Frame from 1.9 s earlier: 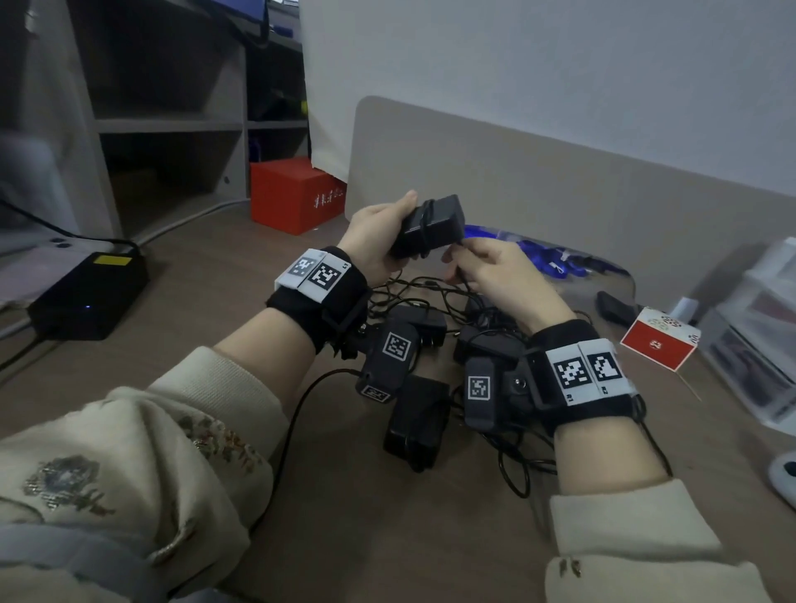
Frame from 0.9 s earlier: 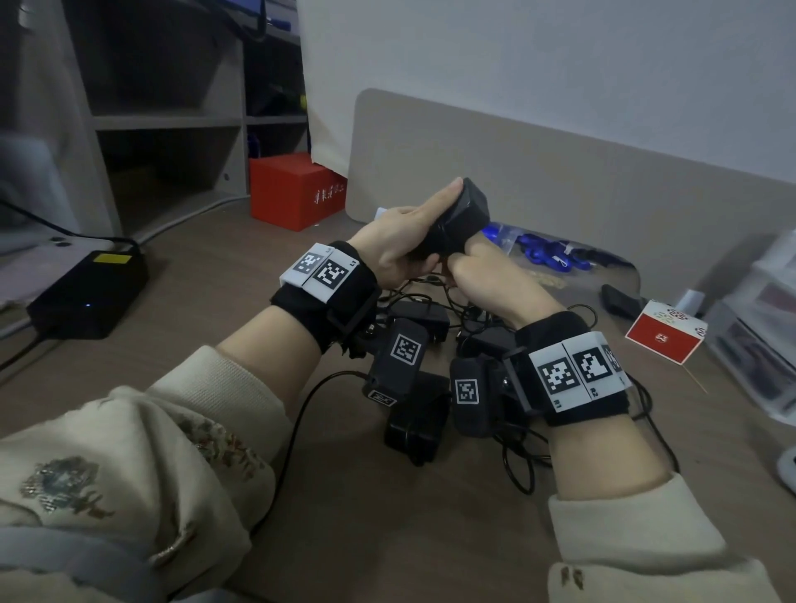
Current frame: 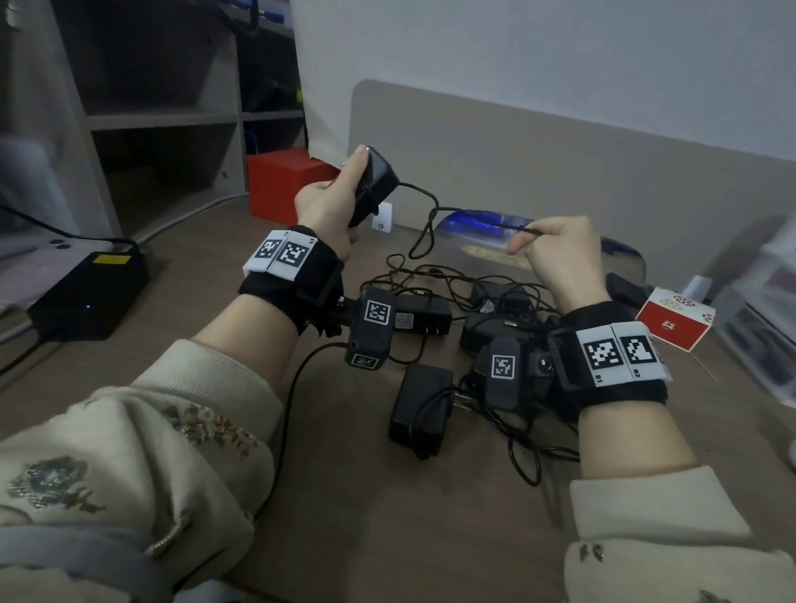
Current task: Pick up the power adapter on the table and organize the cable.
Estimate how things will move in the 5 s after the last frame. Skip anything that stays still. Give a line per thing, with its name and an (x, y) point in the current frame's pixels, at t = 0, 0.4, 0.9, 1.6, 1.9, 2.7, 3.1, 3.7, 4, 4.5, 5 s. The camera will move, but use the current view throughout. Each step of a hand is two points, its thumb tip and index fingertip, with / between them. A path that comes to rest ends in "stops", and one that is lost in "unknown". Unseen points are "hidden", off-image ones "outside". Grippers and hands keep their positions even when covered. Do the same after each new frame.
black power adapter with cable: (373, 184) (414, 190) (467, 199) (396, 175) (397, 187) (427, 261) (432, 262) (442, 252) (438, 220) (416, 193) (410, 186)
left hand: (367, 149)/(363, 186) (416, 153)/(397, 191) (476, 155)/(455, 192) (395, 138)/(382, 178) (398, 150)/(380, 183) (447, 206)/(415, 240) (452, 208)/(419, 238) (451, 188)/(436, 234) (436, 154)/(422, 201) (406, 139)/(409, 178) (383, 141)/(386, 178)
right hand: (534, 256)/(497, 247) (498, 249)/(479, 218) (430, 245)/(415, 232) (450, 266)/(435, 263) (436, 281)/(404, 282) (439, 246)/(449, 249) (463, 219)/(459, 229) (478, 199)/(473, 215) (478, 191)/(452, 207) (460, 208)/(441, 196) (448, 229)/(423, 244)

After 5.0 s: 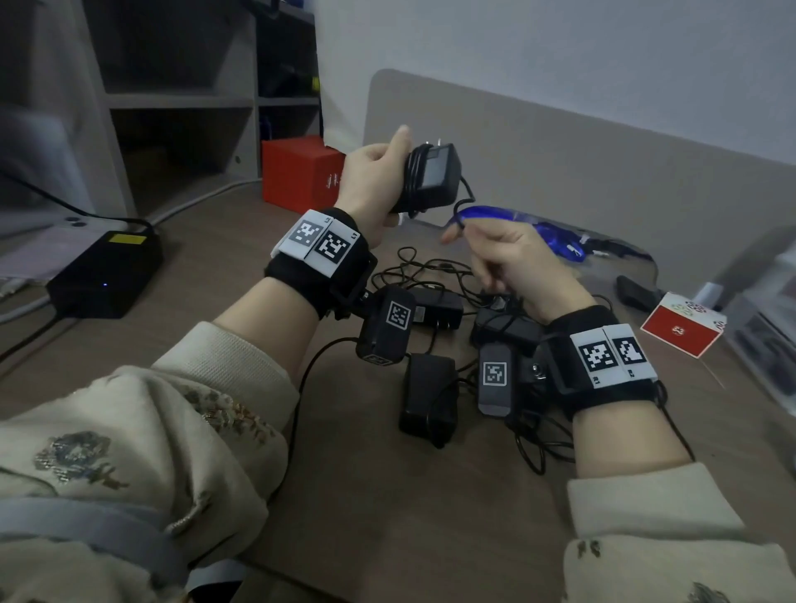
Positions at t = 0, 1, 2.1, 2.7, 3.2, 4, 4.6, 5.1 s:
black power adapter with cable: (429, 178) (442, 225) (459, 246) (473, 223) (481, 178) (452, 190) (471, 213) (485, 217)
left hand: (404, 131)/(406, 168) (439, 170)/(412, 209) (473, 183)/(445, 224) (474, 152)/(463, 202) (454, 113)/(445, 171) (453, 136)/(423, 180) (476, 165)/(455, 198) (494, 191)/(475, 198)
right hand: (466, 223)/(440, 236) (415, 271)/(425, 294) (486, 189)/(502, 217) (505, 176)/(493, 208) (480, 203)/(468, 230) (435, 222)/(432, 242) (501, 182)/(532, 166) (527, 177)/(530, 172)

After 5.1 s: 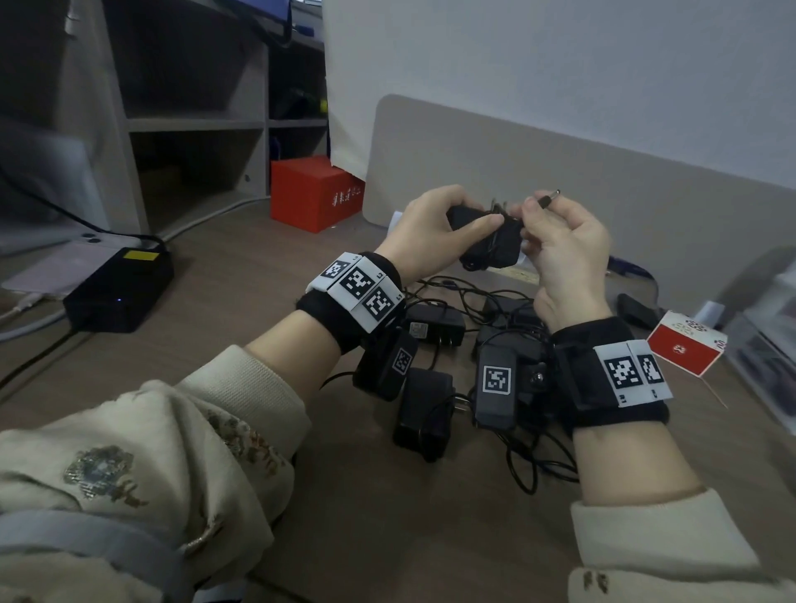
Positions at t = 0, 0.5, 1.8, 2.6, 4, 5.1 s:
black power adapter with cable: (486, 237) (478, 218) (470, 235) (467, 232) (470, 235) (463, 238)
left hand: (495, 213)/(476, 219) (477, 196)/(464, 200) (479, 225)/(480, 205) (475, 227)/(480, 205) (476, 221)/(488, 218) (475, 219)/(478, 223)
right hand: (526, 200)/(530, 196) (529, 203)/(539, 171) (504, 226)/(497, 222) (501, 235)/(491, 230) (491, 219)/(498, 225) (486, 218)/(481, 220)

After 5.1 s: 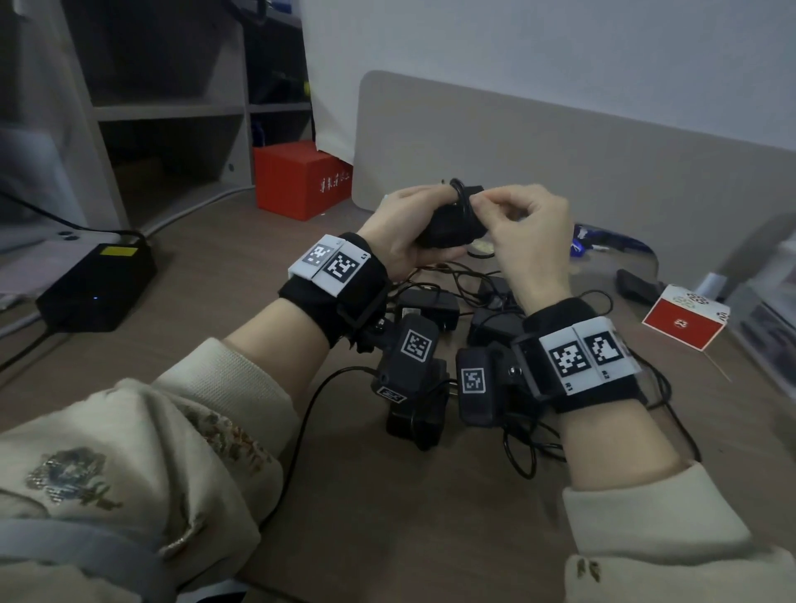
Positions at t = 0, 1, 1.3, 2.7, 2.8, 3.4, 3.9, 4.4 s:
left hand: (464, 197)/(468, 201) (461, 204)/(462, 193) (461, 202)/(462, 191) (462, 205)/(464, 189) (461, 199)/(459, 184) (462, 196)/(462, 180) (460, 198)/(463, 181) (454, 187)/(471, 186)
right hand: (476, 195)/(471, 198) (464, 217)/(453, 210) (463, 211)/(453, 201) (464, 200)/(469, 191) (465, 192)/(488, 188) (467, 194)/(467, 183) (470, 209)/(476, 181) (455, 204)/(449, 189)

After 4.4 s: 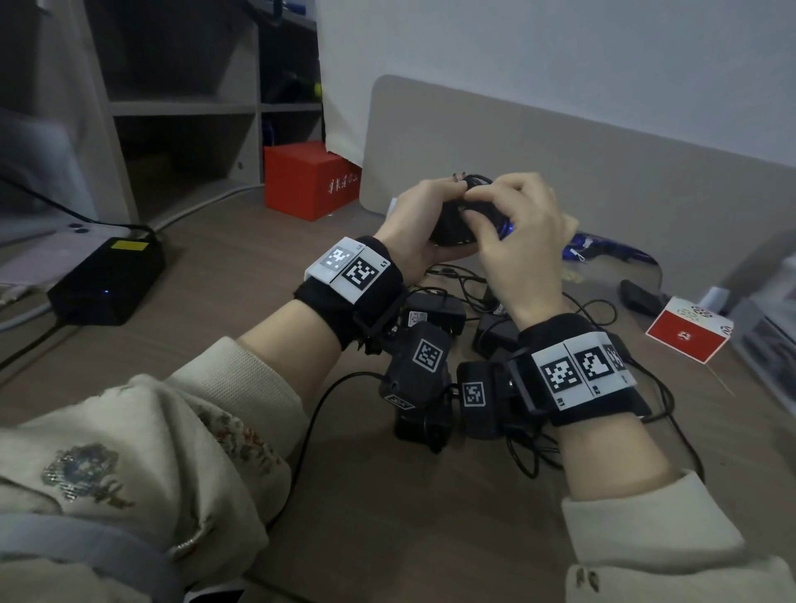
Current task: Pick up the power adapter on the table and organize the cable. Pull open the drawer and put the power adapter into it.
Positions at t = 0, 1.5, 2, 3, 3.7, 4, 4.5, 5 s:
black power adapter with cable: (463, 215) (466, 234) (464, 230) (463, 224) (270, 190) outside outside outside
left hand: (466, 193)/(482, 192) (435, 188)/(479, 221) (465, 193)/(474, 215) (444, 193)/(462, 210) (232, 147)/(294, 166) outside outside unknown
right hand: (467, 210)/(461, 195) (511, 193)/(491, 179) (460, 221)/(471, 194) (458, 217)/(472, 183) (308, 149)/(275, 177) outside outside outside

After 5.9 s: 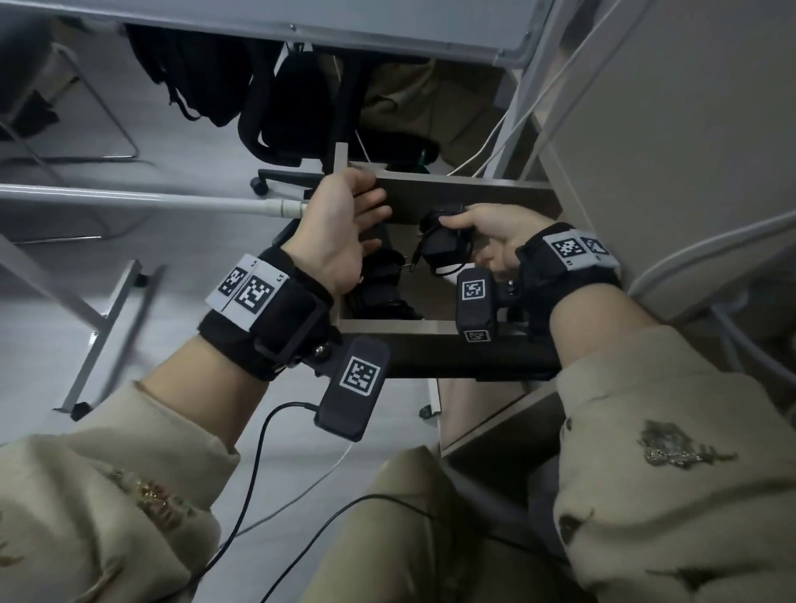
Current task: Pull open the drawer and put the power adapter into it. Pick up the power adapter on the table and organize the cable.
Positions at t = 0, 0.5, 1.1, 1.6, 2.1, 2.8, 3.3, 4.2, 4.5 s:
black power adapter with cable: (445, 240) (425, 252) (413, 249) (414, 257) hidden hidden hidden hidden hidden
left hand: (370, 181)/(385, 175) (367, 186)/(381, 181) (364, 189)/(380, 181) (369, 177)/(384, 169) (561, 287)/(594, 324) unknown
right hand: (436, 224)/(440, 232) (429, 238)/(430, 230) (426, 247)/(421, 239) (452, 198)/(451, 196) (593, 317)/(565, 292) unknown

